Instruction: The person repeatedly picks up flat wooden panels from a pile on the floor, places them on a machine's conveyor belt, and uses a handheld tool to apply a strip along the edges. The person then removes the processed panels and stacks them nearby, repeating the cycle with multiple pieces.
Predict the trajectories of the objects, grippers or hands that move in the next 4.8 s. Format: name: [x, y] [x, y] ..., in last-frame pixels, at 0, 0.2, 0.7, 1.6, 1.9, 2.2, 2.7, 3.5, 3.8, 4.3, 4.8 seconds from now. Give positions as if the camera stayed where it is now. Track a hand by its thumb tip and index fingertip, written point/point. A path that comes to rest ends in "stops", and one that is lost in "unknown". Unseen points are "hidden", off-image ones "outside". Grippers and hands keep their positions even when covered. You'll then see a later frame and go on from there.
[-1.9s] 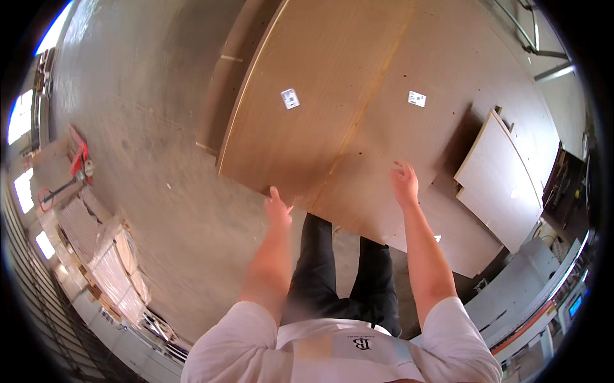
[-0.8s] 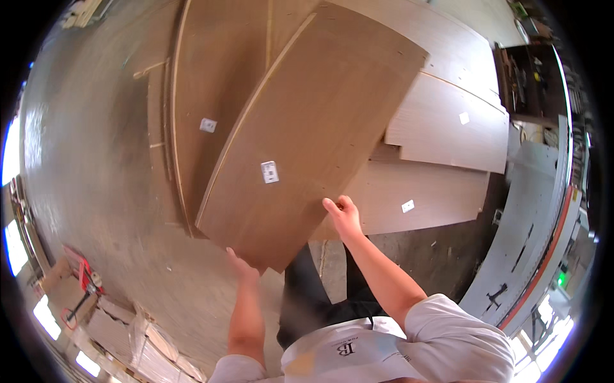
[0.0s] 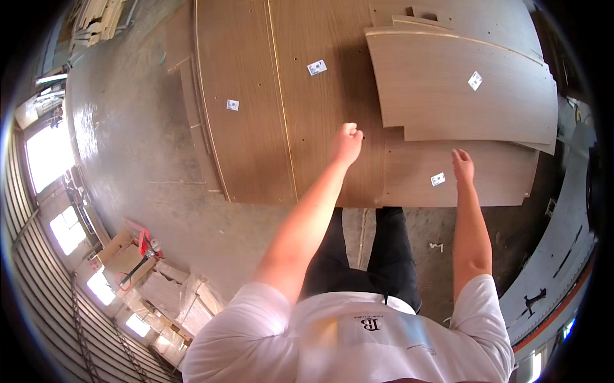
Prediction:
long brown wooden panel: [326, 81] [326, 81] [329, 87] [323, 74] [346, 84] [344, 109] [493, 173] [523, 69] stops
long brown wooden panel: [240, 101] [240, 101] [240, 101] [240, 101] [240, 101] [240, 101] [240, 101] [240, 101] [240, 101] [240, 101] [279, 107]
left hand: [358, 130]/[352, 125] [327, 164]/[319, 158] [315, 207]/[306, 190] [320, 213]/[311, 192] [353, 171]/[352, 161] [303, 43]/[316, 47] [332, 104]/[331, 95] [456, 186]/[454, 189] [342, 191]/[344, 190] [261, 190]/[264, 193] [263, 183]/[268, 185]
right hand: [452, 152]/[454, 152] [412, 182]/[417, 181] [379, 205]/[388, 206] [375, 228]/[385, 227] [396, 266]/[407, 272] [398, 289]/[403, 292] [487, 308]/[492, 307] [440, 246]/[445, 241] [442, 243]/[443, 239] [402, 233]/[402, 231] [419, 247]/[420, 244]

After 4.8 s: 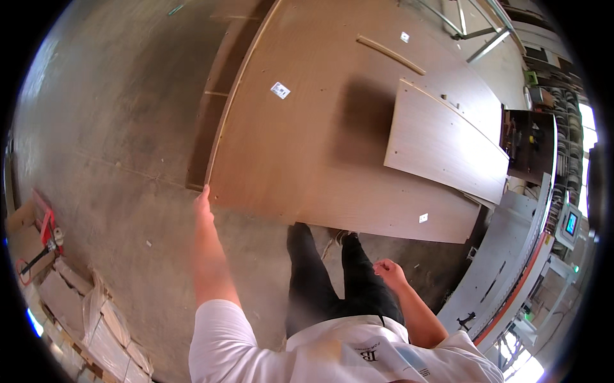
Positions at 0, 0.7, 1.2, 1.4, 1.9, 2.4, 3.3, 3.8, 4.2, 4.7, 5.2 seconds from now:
long brown wooden panel: [293, 96] [452, 199] [480, 229] [486, 227] [518, 246] [524, 243] [531, 204] [537, 204] [531, 213] [527, 206] [531, 202]
left hand: [208, 185]/[209, 190] [371, 278]/[373, 269] [447, 247]/[444, 250] [452, 223]/[448, 226] [483, 252]/[481, 247] [506, 259]/[503, 256] [528, 235]/[527, 226] [528, 235]/[530, 225] [532, 208]/[529, 207] [540, 211]/[537, 209] [544, 205]/[541, 200]
right hand: [376, 268]/[375, 266] [415, 272]/[403, 265] [480, 277]/[476, 272] [494, 276]/[490, 271] [516, 281]/[513, 275] [521, 265]/[518, 262] [550, 186]/[544, 187] [537, 188]/[535, 188] [536, 193]/[532, 193] [511, 166]/[506, 163] [521, 171]/[514, 170]

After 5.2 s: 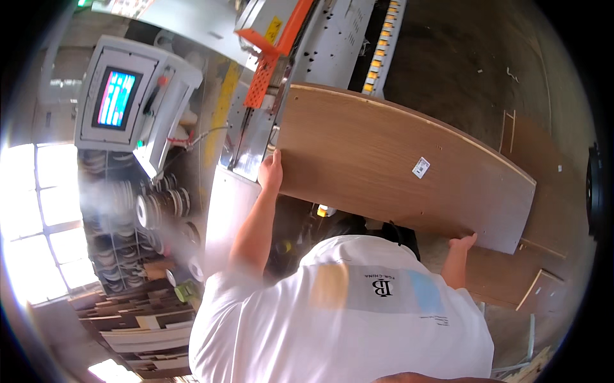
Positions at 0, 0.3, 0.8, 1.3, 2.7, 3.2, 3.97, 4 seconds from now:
long brown wooden panel: [403, 165] [233, 181] [330, 168] [327, 166] [379, 195] [469, 260] [400, 223] [399, 220]
metal wand tool with hose: [194, 143] [194, 143] [194, 143] [186, 149] [286, 244] [408, 259] [332, 245] [324, 248]
left hand: [277, 150]/[278, 159] [260, 155]/[257, 159] [237, 152]/[234, 150] [194, 148]/[194, 151] [268, 250]/[261, 243] [390, 272]/[380, 261] [343, 256]/[339, 260] [336, 257]/[332, 262]
right hand: [476, 232]/[469, 227] [470, 237]/[463, 229] [461, 233]/[453, 227] [459, 231]/[449, 233] [473, 238]/[465, 234] [493, 246]/[484, 240] [509, 242]/[500, 241] [509, 242]/[500, 241]

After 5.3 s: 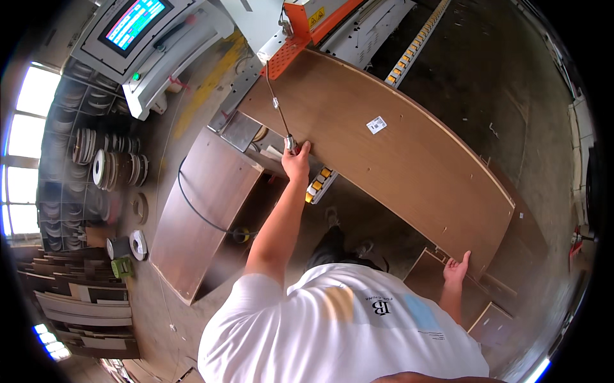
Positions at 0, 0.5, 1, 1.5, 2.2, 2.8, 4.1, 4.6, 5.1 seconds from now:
long brown wooden panel: [497, 250] [497, 250] [497, 250] [497, 250] [497, 250] [497, 250] [497, 250] [497, 250] [483, 239]
long brown wooden panel: [389, 153] [446, 136] [556, 250] stops
metal wand tool with hose: [286, 132] [317, 156] [371, 251] [423, 281] [413, 208] [358, 255] hidden hidden hidden
left hand: [307, 143]/[301, 145] [328, 165]/[315, 163] [368, 260]/[365, 251] [423, 285]/[426, 279] [405, 223]/[397, 214] [348, 263]/[343, 250] [200, 98]/[201, 98] [390, 211]/[390, 211] [371, 229]/[368, 229]
right hand: [471, 250]/[462, 251] [472, 227]/[471, 222] [412, 291]/[408, 292] [383, 310]/[376, 314] [389, 308]/[385, 309] [441, 266]/[437, 267] [399, 262]/[398, 263] [427, 253]/[420, 255] [440, 250]/[431, 251]

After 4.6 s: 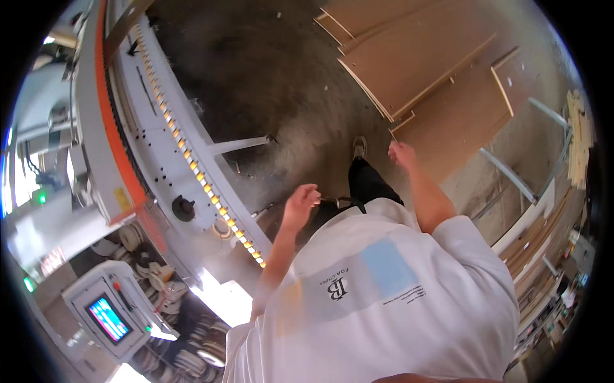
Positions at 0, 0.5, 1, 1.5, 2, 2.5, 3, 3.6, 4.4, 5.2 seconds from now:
short notched wooden panel: hidden hidden hidden hidden [415, 30] [415, 30] [415, 30] [415, 30] [415, 30] [416, 58]
long brown wooden panel: [419, 59] [413, 61] [416, 62] [403, 69] [338, 116] [282, 163] [250, 181] [235, 176] outside outside
left hand: [311, 194]/[313, 189] [328, 207]/[328, 207] [334, 171]/[334, 171] [334, 131]/[333, 137] [233, 204]/[242, 205] [207, 245]/[211, 249] [217, 237]/[204, 236] [203, 232]/[191, 232] [248, 175]/[246, 170] [317, 202]/[316, 201]
right hand: [392, 142]/[391, 149] [403, 114]/[400, 122] [413, 125]/[405, 132] [374, 148]/[362, 153] [428, 123]/[421, 127] [413, 123]/[402, 122] [383, 145]/[373, 157] [351, 140]/[352, 150] [338, 142]/[340, 142] [397, 109]/[407, 116]

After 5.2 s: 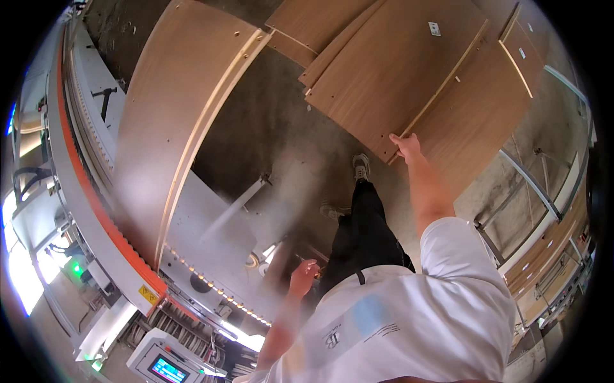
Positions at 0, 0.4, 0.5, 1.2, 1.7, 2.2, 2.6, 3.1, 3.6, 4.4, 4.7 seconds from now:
short notched wooden panel: [403, 65] [413, 62] [424, 66] [460, 134] [411, 179] [270, 221] [246, 260] [233, 286] [223, 266] [180, 202] [180, 202]
left hand: [315, 267]/[315, 262] [313, 256]/[314, 252] [315, 252]/[317, 248] [414, 169]/[407, 168] [378, 175]/[374, 174] [299, 265]/[297, 252] [275, 295]/[280, 282] [255, 312]/[251, 313] [239, 305]/[237, 305] [253, 280]/[251, 271] [311, 277]/[311, 270]
right hand: [391, 134]/[405, 135] [401, 146]/[412, 146] [410, 154]/[421, 153] [434, 253]/[441, 252] [429, 263]/[449, 250] [454, 191]/[449, 182] [363, 181]/[367, 174] [325, 234]/[340, 215] [299, 204]/[316, 184] [341, 162]/[344, 162] [377, 149]/[384, 153]

